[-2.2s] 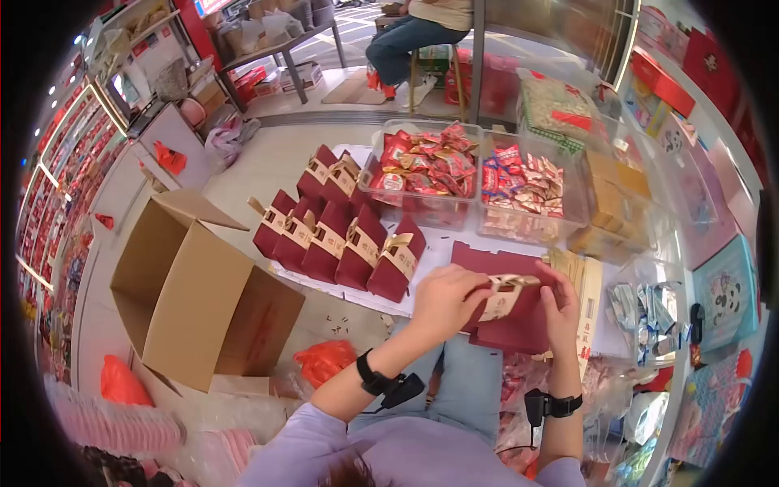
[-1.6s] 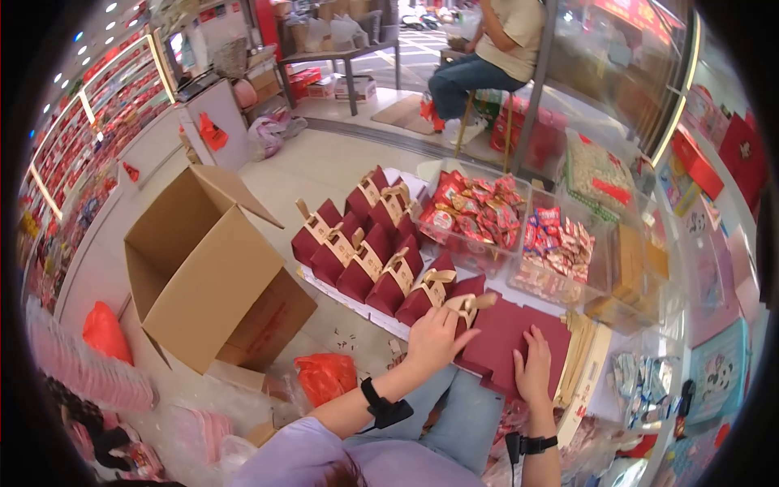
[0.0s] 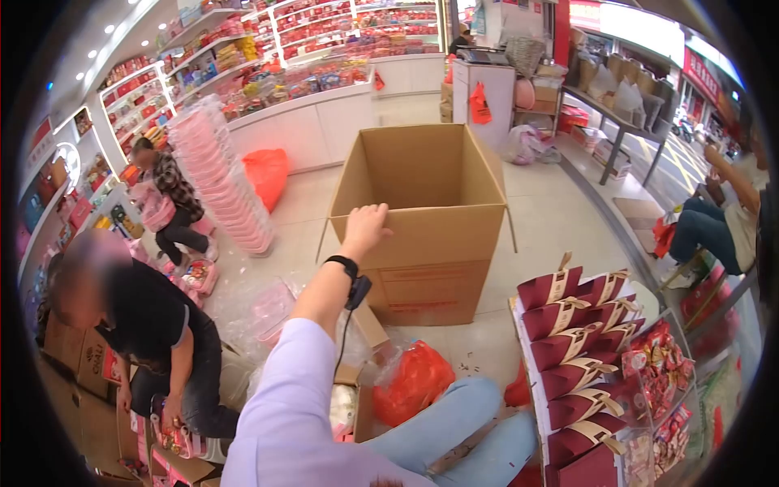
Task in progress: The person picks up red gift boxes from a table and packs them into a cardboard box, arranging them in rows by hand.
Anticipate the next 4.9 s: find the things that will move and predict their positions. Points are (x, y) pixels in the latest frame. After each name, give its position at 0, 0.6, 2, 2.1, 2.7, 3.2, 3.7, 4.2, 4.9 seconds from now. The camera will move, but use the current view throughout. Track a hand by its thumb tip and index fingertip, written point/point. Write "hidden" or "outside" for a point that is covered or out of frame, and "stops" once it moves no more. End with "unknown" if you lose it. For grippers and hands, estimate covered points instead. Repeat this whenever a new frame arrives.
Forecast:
large cardboard box: (420, 219) (391, 233) (408, 241) (409, 238) (403, 242) (394, 246) (395, 276) (393, 283) (394, 316)
left hand: (388, 232)/(384, 212) (381, 290)/(372, 276) (371, 316)/(360, 308) (372, 315)/(361, 308) (370, 318)/(360, 311) (371, 342)/(361, 335) (370, 385)/(361, 376) (290, 262)/(276, 244) (298, 278)/(297, 274)
right hand: outside/(600, 486) (597, 469)/(616, 461) (531, 296)/(532, 288) (531, 293)/(531, 291) (510, 286)/(515, 283) (521, 301)/(524, 297) (512, 315)/(525, 291) (507, 344)/(515, 321) (495, 407)/(510, 389)

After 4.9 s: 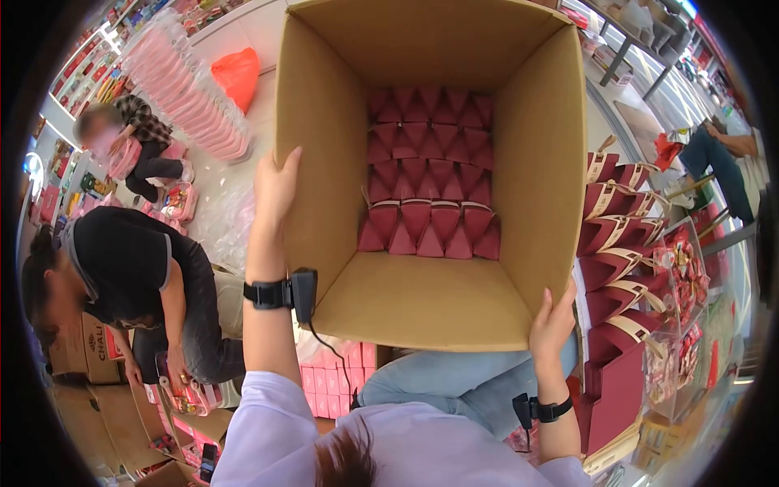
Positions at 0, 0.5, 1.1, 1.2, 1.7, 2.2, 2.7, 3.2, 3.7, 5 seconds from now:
large cardboard box: (428, 183) (453, 167) (457, 165) (456, 168) (451, 168) (448, 172) (415, 172) (387, 151) (375, 117) (370, 127)
red gift box with cream band: (618, 334) (618, 334) (618, 334) (618, 334) (618, 334) (628, 336) (646, 272) (403, 161) (371, 189) (373, 192)
left hand: (297, 148)/(295, 146) (305, 155)/(301, 150) (282, 149)/(270, 138) (284, 135)/(265, 131) (295, 127)/(280, 116) (298, 131)/(285, 124) (303, 136)/(283, 143) (300, 139)/(284, 147) (301, 142)/(290, 146) (292, 141)/(281, 136)
right hand: (552, 292)/(568, 271) (568, 255)/(589, 233) (554, 292)/(574, 272) (551, 293)/(572, 273) (582, 319)/(612, 315) (628, 355)/(631, 358) (689, 341)/(704, 319) (421, 157)/(416, 116) (369, 192)/(370, 177) (387, 208)/(380, 185)

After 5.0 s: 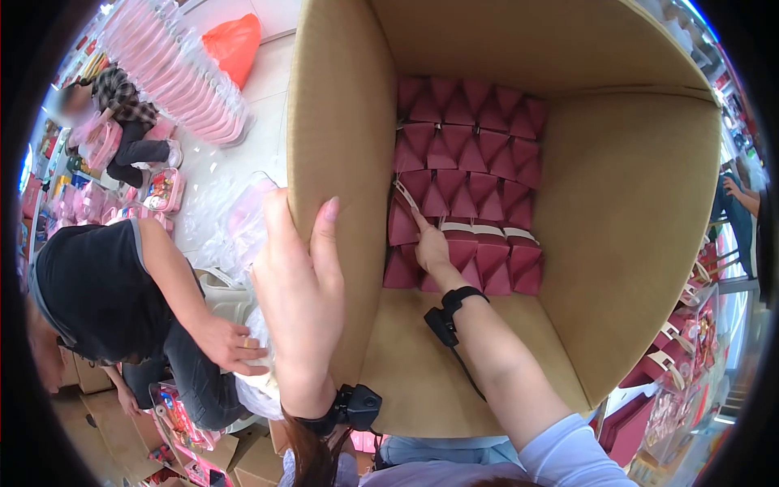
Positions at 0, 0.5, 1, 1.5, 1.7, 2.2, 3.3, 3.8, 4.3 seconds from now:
large cardboard box: (487, 207) (511, 222) (524, 248) (528, 256) (531, 262) (511, 253) (479, 193) (506, 208) (534, 218)
red gift box with cream band: (648, 369) (648, 369) (648, 369) (648, 369) (651, 368) (580, 309) (442, 206) stops
left hand: (329, 206)/(306, 193) (335, 202)/(315, 192) (313, 197)/(295, 161) (342, 202)/(317, 166) (339, 202)/(309, 185) (344, 202)/(311, 194) (338, 208)/(321, 188) (339, 202)/(322, 183) (330, 196)/(302, 159)
right hand: (423, 239)/(416, 208) (417, 230)/(433, 198) (696, 374)/(687, 332) (630, 390)/(645, 386) (645, 385)/(653, 384) (651, 317)/(650, 296) (451, 215)/(450, 210) (444, 217)/(455, 211) (622, 284)/(631, 282)

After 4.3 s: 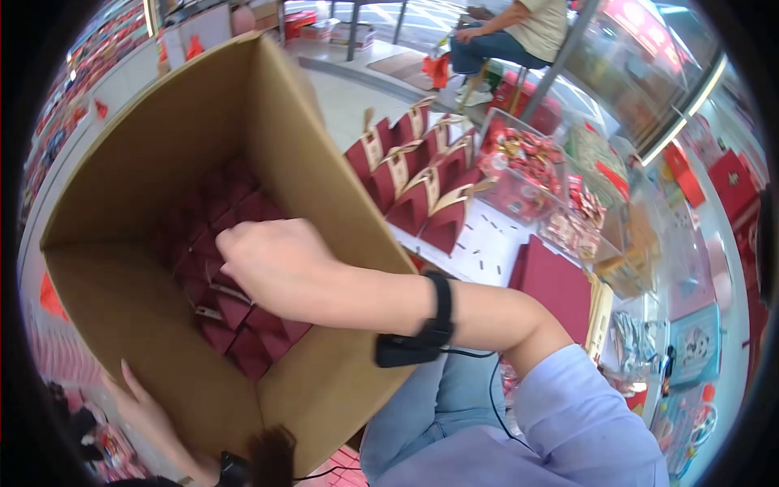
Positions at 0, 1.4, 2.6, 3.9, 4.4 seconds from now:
large cardboard box: (231, 268) (198, 300) (184, 276) (239, 269) (208, 299)
red gift box with cream band: (448, 219) (230, 275) (247, 276) (250, 282) (250, 282)
red gift box with cream band: (415, 202) (415, 202) hidden (455, 183) (218, 247)
left hand: (120, 366)/(105, 358) (123, 369)/(117, 372) (122, 373)/(115, 370) (125, 371)/(108, 361) (127, 372)/(121, 375)
right hand: (237, 270)/(249, 259) (218, 255)/(229, 252) (228, 283)/(235, 263) (472, 200)/(470, 197) (230, 219)/(242, 220)

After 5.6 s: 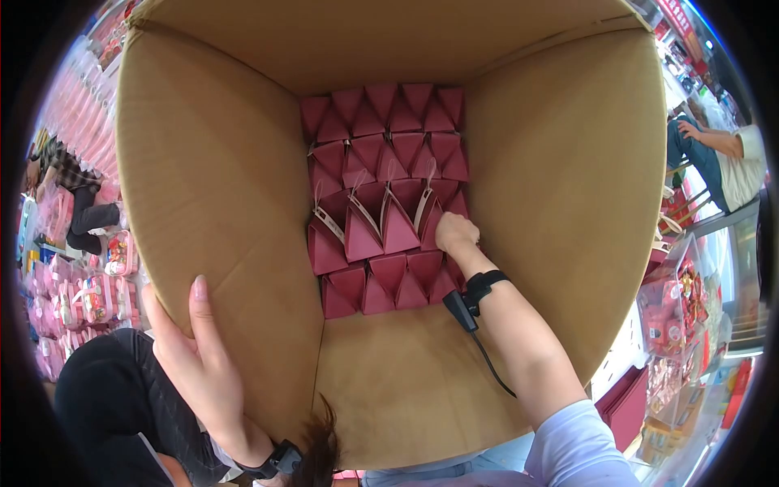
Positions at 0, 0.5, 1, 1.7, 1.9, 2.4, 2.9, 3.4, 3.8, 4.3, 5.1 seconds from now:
large cardboard box: (389, 219) (421, 234) (447, 219) (446, 233) (450, 254) (412, 277) (403, 224) (407, 208) (410, 207) (411, 237) (446, 223)
red gift box with cream band: hidden hidden (664, 263) (651, 263) (718, 274) (462, 216) (474, 218) (467, 215) (467, 214) (468, 213) (474, 215)
red gift box with cream band: (636, 261) (636, 261) (636, 261) (636, 261) (636, 261) hidden hidden hidden hidden hidden (601, 234)
left hand: (189, 284)/(178, 270) (192, 288)/(180, 269) (185, 271)/(162, 242) (190, 281)/(168, 250) (194, 291)/(169, 263) (195, 291)/(181, 283) (190, 290)/(174, 268) (184, 294)/(160, 264) (188, 294)/(165, 263) (193, 295)/(166, 271) (185, 290)/(164, 260)
right hand: (446, 229)/(448, 225) (420, 208)/(444, 214) (663, 270)/(666, 277) (675, 276)/(673, 280) (744, 309)/(738, 308) (533, 223)/(525, 222) (494, 219)/(495, 219) (486, 213)/(486, 216) (485, 216)/(486, 217) (476, 226)/(479, 225) (580, 253)/(625, 244)

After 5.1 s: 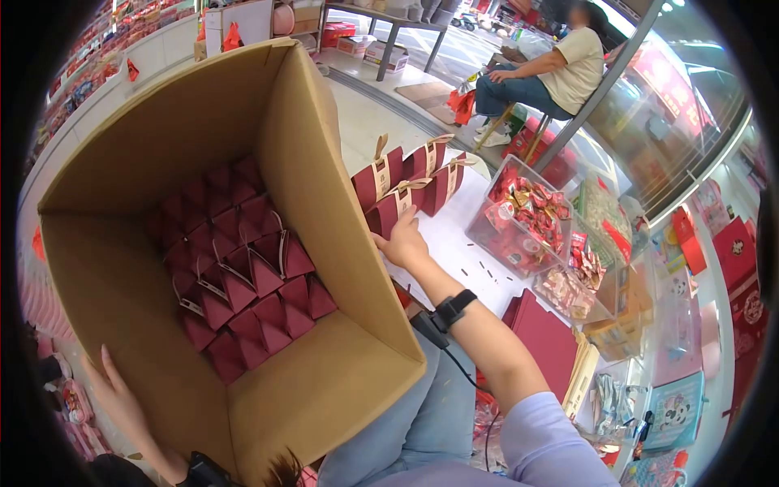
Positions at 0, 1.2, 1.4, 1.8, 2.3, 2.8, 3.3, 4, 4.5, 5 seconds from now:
large cardboard box: (231, 268) (198, 308) (197, 310) (168, 316) (124, 310) (121, 311) (118, 310) (119, 315) (127, 312) (134, 309)
red gift box with cream band: (394, 211) (465, 188) (361, 193) (151, 278) (131, 294) (139, 312) (134, 318) (130, 327) (140, 322) (118, 322)
right hand: (367, 237)/(414, 206) (532, 160)/(529, 150) (493, 133)/(484, 124) (215, 226)/(217, 224) (180, 282)/(188, 282) (194, 310)/(189, 280) (190, 289)/(187, 279) (197, 307)/(188, 294) (203, 305)/(183, 291) (217, 294)/(211, 272)

